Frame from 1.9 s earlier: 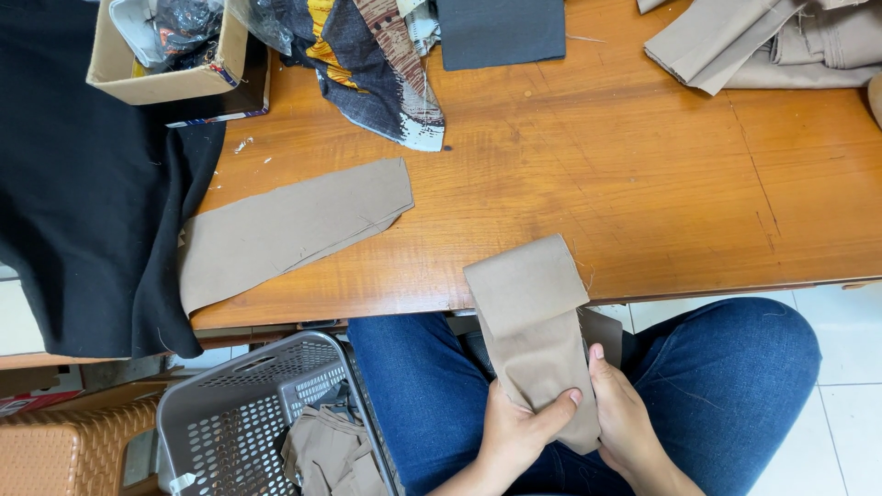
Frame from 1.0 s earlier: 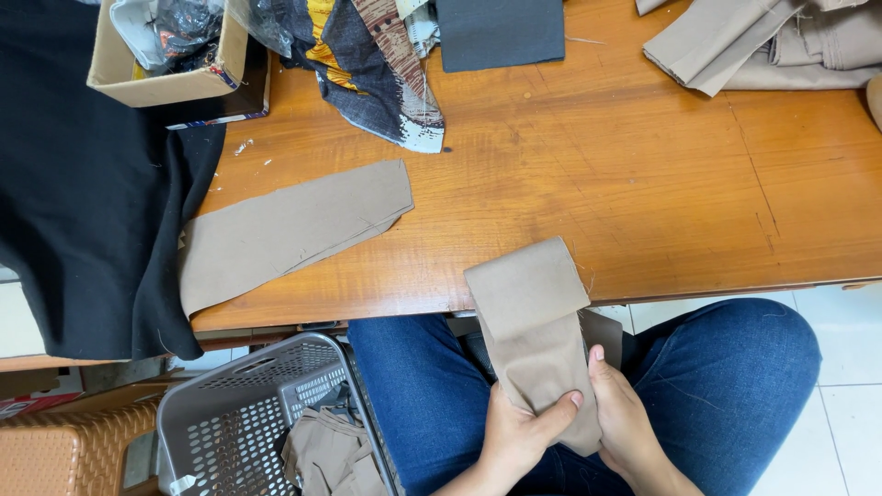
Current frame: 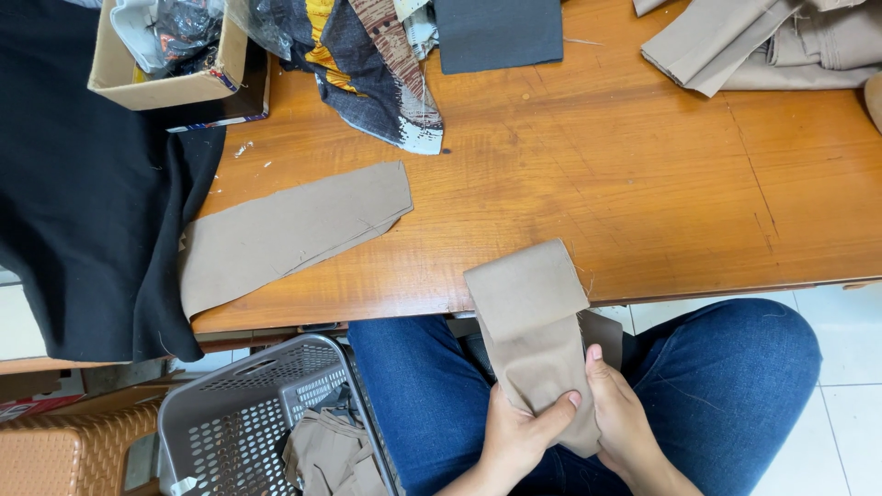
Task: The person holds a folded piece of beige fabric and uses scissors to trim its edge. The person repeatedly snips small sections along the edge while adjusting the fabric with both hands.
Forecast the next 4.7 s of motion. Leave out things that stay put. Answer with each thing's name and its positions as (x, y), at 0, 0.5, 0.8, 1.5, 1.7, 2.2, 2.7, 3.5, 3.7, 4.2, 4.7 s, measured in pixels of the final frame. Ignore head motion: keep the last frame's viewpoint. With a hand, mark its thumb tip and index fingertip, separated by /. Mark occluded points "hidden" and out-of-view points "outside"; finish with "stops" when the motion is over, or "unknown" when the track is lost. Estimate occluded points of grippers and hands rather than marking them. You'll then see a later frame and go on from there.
long beige fabric strip with folded end: (537, 343) (530, 337) (528, 336) (529, 287) (525, 283) (523, 288) (523, 298) (530, 305) stops
small black thread scissors: hidden (598, 372) (593, 379) (600, 393) (610, 400) (612, 404) (615, 408) (603, 420) stops
left hand: (573, 392)/(568, 362) (530, 366)/(471, 335) (502, 271)/(505, 252) (486, 177)/(456, 132) (474, 292)/(458, 297) (555, 397)/(552, 355) (559, 388)/(569, 367) (594, 406)/(578, 379) stops
right hand: (595, 347)/(550, 353) (569, 373)/(561, 377) (565, 380)/(570, 390) (572, 394)/(570, 402) (585, 398)/(589, 412) (585, 403)/(578, 411) (592, 412)/(585, 421) (613, 406)/(560, 406) (611, 407)/(561, 410) (613, 410)/(561, 418) (613, 408)/(560, 422)

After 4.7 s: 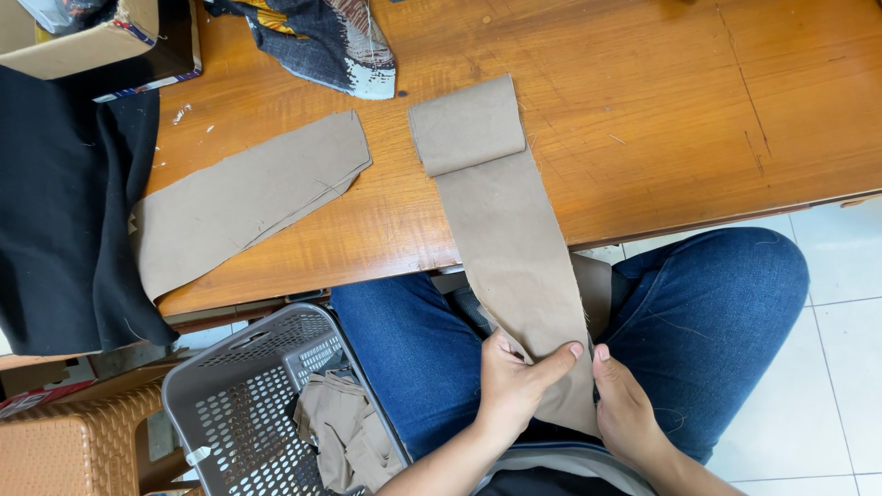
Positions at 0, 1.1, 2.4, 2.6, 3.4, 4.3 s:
right hand: (601, 348)/(550, 366) (600, 345)/(546, 363) (595, 339)/(555, 341) (594, 343)/(554, 344) (598, 336)/(550, 344) (597, 335)/(542, 336)

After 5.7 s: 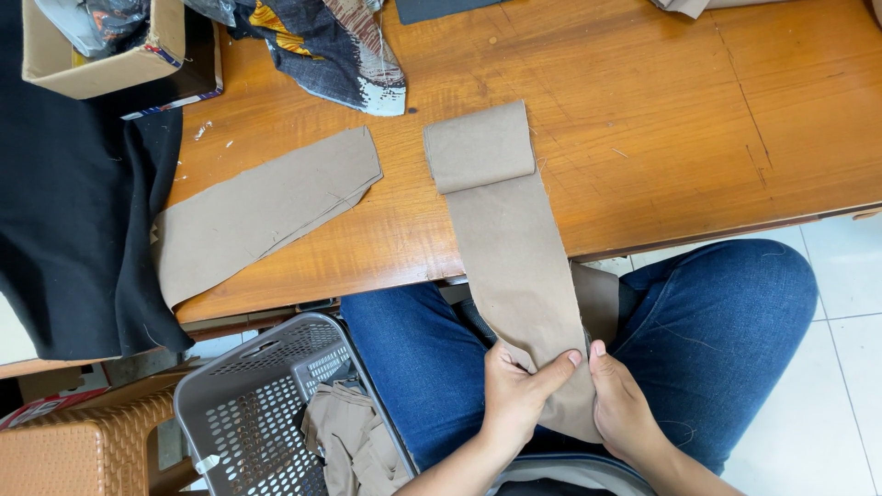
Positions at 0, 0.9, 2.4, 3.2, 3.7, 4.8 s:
right hand: (596, 343)/(540, 347) (596, 339)/(550, 346) (597, 336)/(554, 340) (592, 322)/(548, 329) (591, 321)/(543, 330) (591, 318)/(549, 324)

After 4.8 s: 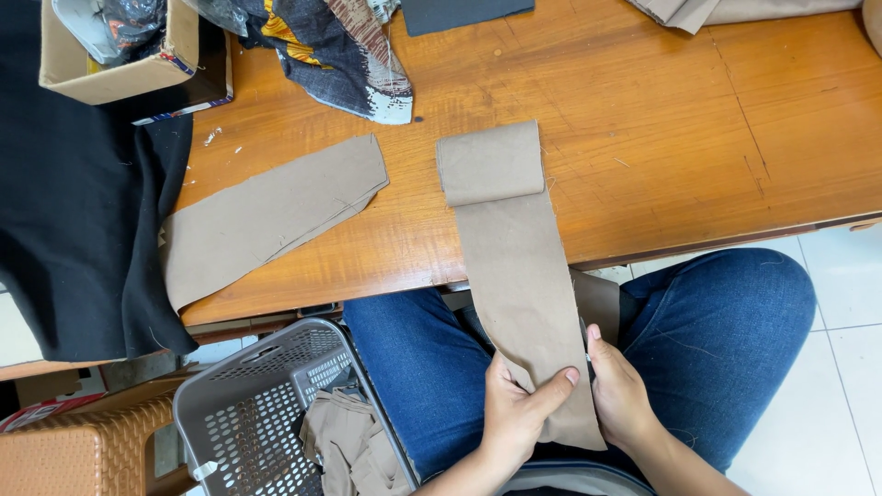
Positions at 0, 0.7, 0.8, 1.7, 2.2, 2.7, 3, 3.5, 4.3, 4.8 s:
small black thread scissors: (588, 354) (592, 355) (596, 356) (607, 347) (615, 342) (619, 340) (594, 366) stops
left hand: (574, 371)/(547, 336) (573, 369)/(550, 338) (567, 366)/(553, 337) (556, 337)/(550, 315) (562, 344)/(554, 327) (563, 345)/(554, 328) (561, 343)/(552, 324) (572, 352)/(561, 331) (573, 353)/(561, 334) (573, 351)/(562, 338)
right hand: (593, 328)/(551, 334) (601, 338)/(571, 355) (598, 342)/(565, 337) (580, 351)/(573, 355) (579, 342)/(573, 340) (594, 337)/(583, 346) (603, 356)/(555, 348) (598, 350)/(549, 356) (599, 348)/(543, 352) (598, 348)/(540, 353)

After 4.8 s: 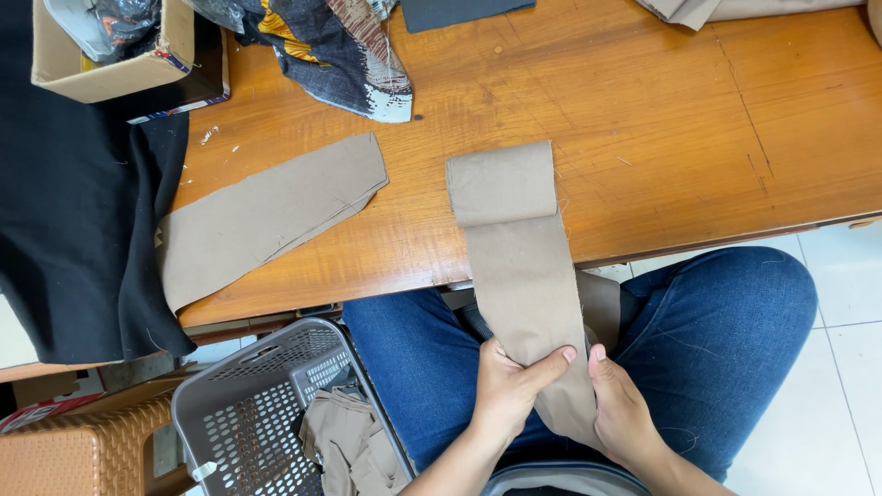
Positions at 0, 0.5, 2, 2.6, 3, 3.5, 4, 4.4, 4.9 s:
small black thread scissors: (590, 358) (588, 356) (588, 349) (588, 348) (589, 343) stops
left hand: (572, 350)/(560, 337) (572, 350)/(559, 336) (576, 357)/(566, 332) (576, 357)/(566, 332) (578, 359)/(566, 331) (578, 361)/(566, 332) (579, 363)/(567, 335) stops
right hand: (597, 347)/(538, 351) (596, 344)/(539, 345) (596, 334)/(540, 339) (597, 333)/(544, 338) (598, 328)/(552, 336) (597, 327)/(547, 332) (597, 326)/(548, 331) (595, 320)/(549, 330) (597, 316)/(546, 327)

